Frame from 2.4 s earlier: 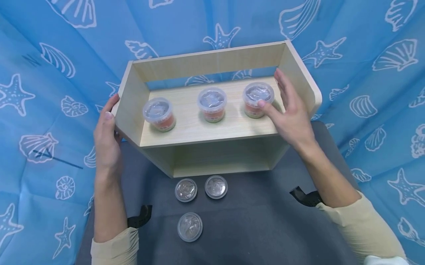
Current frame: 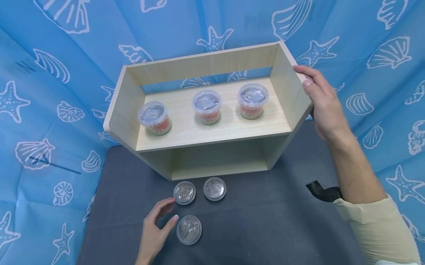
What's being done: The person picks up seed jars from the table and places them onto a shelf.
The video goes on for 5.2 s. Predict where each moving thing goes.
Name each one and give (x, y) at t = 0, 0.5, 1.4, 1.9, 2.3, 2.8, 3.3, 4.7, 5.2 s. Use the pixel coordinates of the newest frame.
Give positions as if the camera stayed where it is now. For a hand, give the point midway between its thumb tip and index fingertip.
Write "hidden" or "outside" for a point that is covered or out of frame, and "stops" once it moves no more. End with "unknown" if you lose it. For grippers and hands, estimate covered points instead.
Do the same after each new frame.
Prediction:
clear lidded jar with dark contents: (189, 230) (189, 230) (189, 230) (190, 229) (191, 228) (194, 225) (193, 215) (186, 181) (188, 171)
left hand: (181, 206) (191, 221) (198, 228) (200, 227) (201, 226) (203, 222) (203, 213) (192, 178) (193, 168)

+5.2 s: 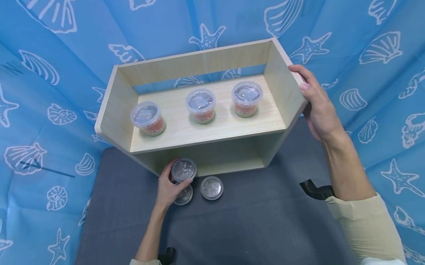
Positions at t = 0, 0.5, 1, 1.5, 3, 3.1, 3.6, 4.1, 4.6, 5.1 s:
left hand: (189, 168) (187, 165) (186, 164) (185, 164) (180, 177) (181, 180) (184, 190) (187, 193) stops

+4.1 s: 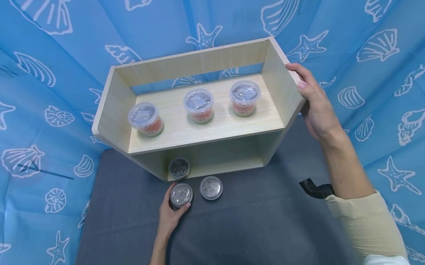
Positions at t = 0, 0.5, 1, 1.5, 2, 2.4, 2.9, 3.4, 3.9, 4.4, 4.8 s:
clear lidded jar with dark contents: (181, 195) (180, 196) (180, 195) (180, 189) (190, 176) (199, 166) (207, 162) (212, 162) stops
left hand: (186, 193) (186, 194) (185, 194) (186, 188) (195, 174) (204, 164) (211, 161) (216, 159) (216, 160) (215, 161) (211, 166)

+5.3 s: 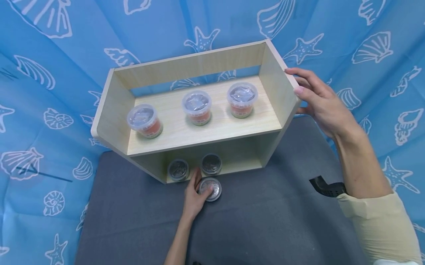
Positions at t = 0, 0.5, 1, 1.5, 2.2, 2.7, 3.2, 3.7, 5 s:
clear lidded jar with dark contents: (210, 189) (210, 189) (210, 190) (213, 191) (226, 188) (236, 180) (241, 170) (244, 163) (245, 157)
left hand: (209, 177) (213, 186) (215, 189) (219, 191) (233, 186) (243, 177) (247, 167) (250, 160) (250, 155)

